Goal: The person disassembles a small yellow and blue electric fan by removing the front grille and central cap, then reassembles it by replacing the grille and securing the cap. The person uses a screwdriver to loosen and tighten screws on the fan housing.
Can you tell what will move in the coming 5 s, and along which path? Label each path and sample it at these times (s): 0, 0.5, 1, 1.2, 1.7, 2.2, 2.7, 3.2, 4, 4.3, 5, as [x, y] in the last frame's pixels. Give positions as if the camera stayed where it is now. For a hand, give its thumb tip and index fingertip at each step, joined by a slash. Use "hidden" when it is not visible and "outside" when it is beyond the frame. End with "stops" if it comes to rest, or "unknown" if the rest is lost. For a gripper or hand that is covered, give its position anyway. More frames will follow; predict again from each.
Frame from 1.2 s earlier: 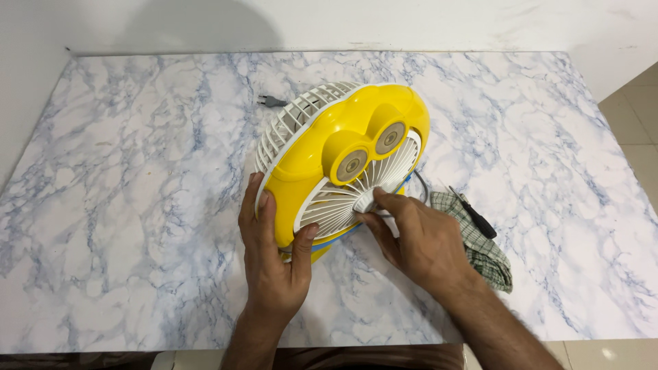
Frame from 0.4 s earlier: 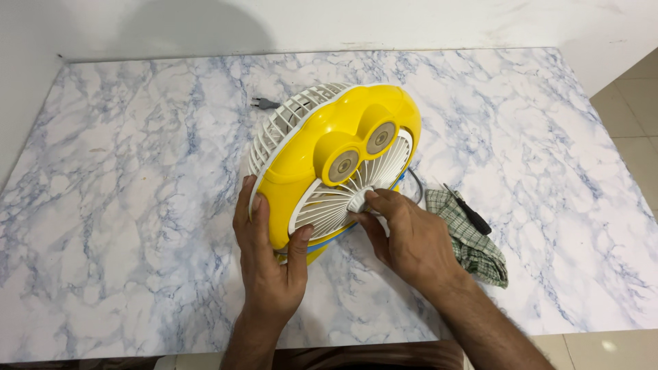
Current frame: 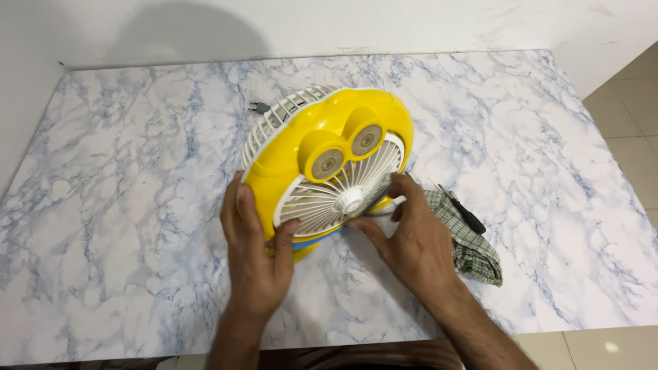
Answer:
yellow and blue fan: [326, 170] [321, 166] [315, 159] [312, 154] [310, 155] [296, 150] [304, 148] [306, 155] stops
green checked cloth: [468, 239] [467, 237] [422, 205] [413, 221] [413, 221] [465, 189] [471, 195] stops
black-handled screwdriver: [466, 214] [466, 214] [466, 214] [462, 204] [455, 184] [428, 219] [340, 273] [339, 265] [345, 256] [342, 251] [341, 238]
left hand: [292, 221]/[249, 186] [269, 203]/[223, 158] [266, 187]/[218, 141] [262, 183]/[213, 139] [260, 191]/[197, 152] [228, 189]/[200, 157] [237, 187]/[200, 152] [285, 245]/[236, 216] [299, 263]/[286, 232] [305, 266]/[292, 235] [310, 269]/[300, 239]
right hand: [355, 229]/[396, 178] [403, 250]/[413, 217] [376, 223]/[384, 192] [467, 174]/[443, 141] [460, 191]/[463, 193] [438, 209]/[431, 199] [351, 266]/[344, 250] [353, 261]/[347, 244] [363, 267]/[356, 235] [363, 257]/[358, 236] [398, 252]/[401, 212]

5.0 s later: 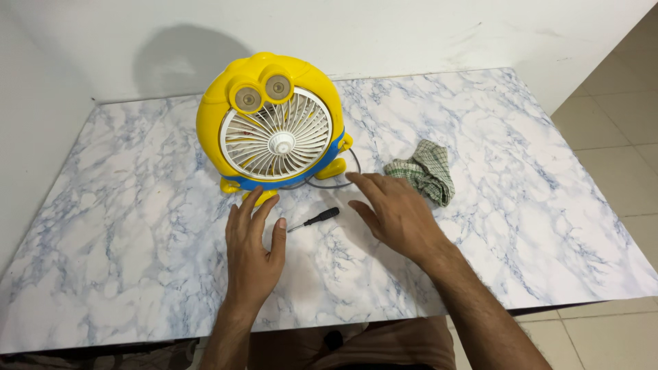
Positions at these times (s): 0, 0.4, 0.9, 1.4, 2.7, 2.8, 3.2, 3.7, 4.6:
yellow and blue fan: [273, 127] [273, 127] [273, 127] [275, 122] [278, 123] [278, 121] [267, 117] [249, 110] [276, 122]
gray power cord: [358, 168] [358, 168] [358, 168] [358, 168] [358, 168] [358, 168] [345, 143] [355, 145] [368, 113]
left hand: [283, 222]/[275, 199] [277, 217]/[255, 186] [249, 145]/[196, 111] [261, 126]/[209, 86] [259, 131]/[217, 89] [259, 130]/[217, 88] [222, 119]/[193, 85] [196, 117]/[167, 81] [229, 128]/[209, 88]
right hand: [352, 205]/[350, 172] [342, 207]/[354, 150] [324, 223]/[321, 207] [315, 186]/[300, 165] [286, 156]/[290, 143] [278, 154]/[291, 142] [343, 164]/[351, 166] [332, 188]/[314, 169] [366, 164]/[361, 152]

